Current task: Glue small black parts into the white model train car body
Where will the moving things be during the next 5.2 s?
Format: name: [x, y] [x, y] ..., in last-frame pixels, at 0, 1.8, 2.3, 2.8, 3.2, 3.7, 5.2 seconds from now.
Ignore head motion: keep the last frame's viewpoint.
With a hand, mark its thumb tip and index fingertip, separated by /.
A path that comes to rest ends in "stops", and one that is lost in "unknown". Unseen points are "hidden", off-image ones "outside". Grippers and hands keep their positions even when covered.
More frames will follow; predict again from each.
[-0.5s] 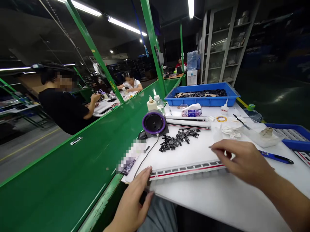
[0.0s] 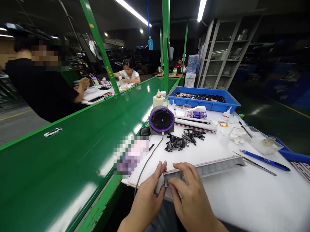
white model train car body with red stripe: [204, 169] [181, 157] [187, 157] [198, 162] [205, 164] stops
small white squeeze glue bottle: [224, 140] [235, 128] [252, 132] [205, 127] [192, 147] [185, 150] [184, 150]
small black plastic part: [240, 165] [228, 154] [236, 159] [245, 170] [241, 168] stops
left hand: [161, 185]/[161, 163] [159, 179]/[165, 172] [172, 167]/[164, 165] [173, 165]/[167, 163] stops
right hand: [177, 185]/[169, 186] [236, 129]/[233, 123] [257, 127]/[252, 128] [214, 114]/[204, 128] [183, 142]/[180, 152] [177, 146]/[175, 153] [175, 146]/[181, 158]

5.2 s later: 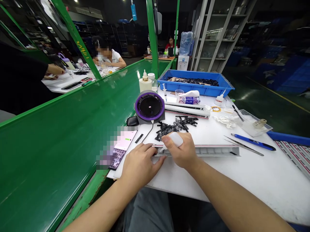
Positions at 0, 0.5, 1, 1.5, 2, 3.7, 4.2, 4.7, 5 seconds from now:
white model train car body with red stripe: [196, 151] [197, 150] [197, 150] [197, 150] [197, 150] hidden hidden [189, 149] [189, 151]
small white squeeze glue bottle: [174, 140] [175, 140] [176, 139] [175, 139] [175, 139] [212, 122] stops
thin metal applicator stick: hidden hidden hidden hidden hidden hidden [267, 110] [252, 124] [238, 137]
right hand: [163, 137]/[170, 149] [165, 137]/[175, 150] [165, 137]/[176, 149] [164, 137]/[176, 149] [164, 138]/[173, 150] [232, 121]/[230, 112] [268, 112]/[267, 115] unknown

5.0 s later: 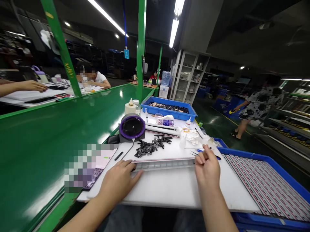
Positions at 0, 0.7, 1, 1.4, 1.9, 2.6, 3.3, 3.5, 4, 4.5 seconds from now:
thin metal applicator stick: [193, 149] [141, 169] [139, 169] [140, 168] [219, 133] [211, 137] hidden hidden hidden hidden
right hand: [205, 145]/[206, 149] [148, 163]/[147, 172] [146, 163]/[145, 171] [147, 162]/[147, 171] [227, 131]/[226, 135] [213, 142]/[212, 140] [196, 166]/[195, 155] stops

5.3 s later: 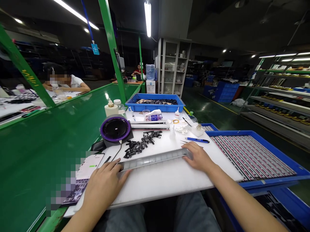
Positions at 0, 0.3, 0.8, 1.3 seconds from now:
left hand: [130, 170]/[122, 170] [130, 169]/[121, 168] [130, 168]/[121, 169] [126, 164]/[116, 166]
right hand: [185, 157]/[182, 148] [191, 158]/[183, 150] [189, 158]/[184, 154] [187, 154]/[184, 154]

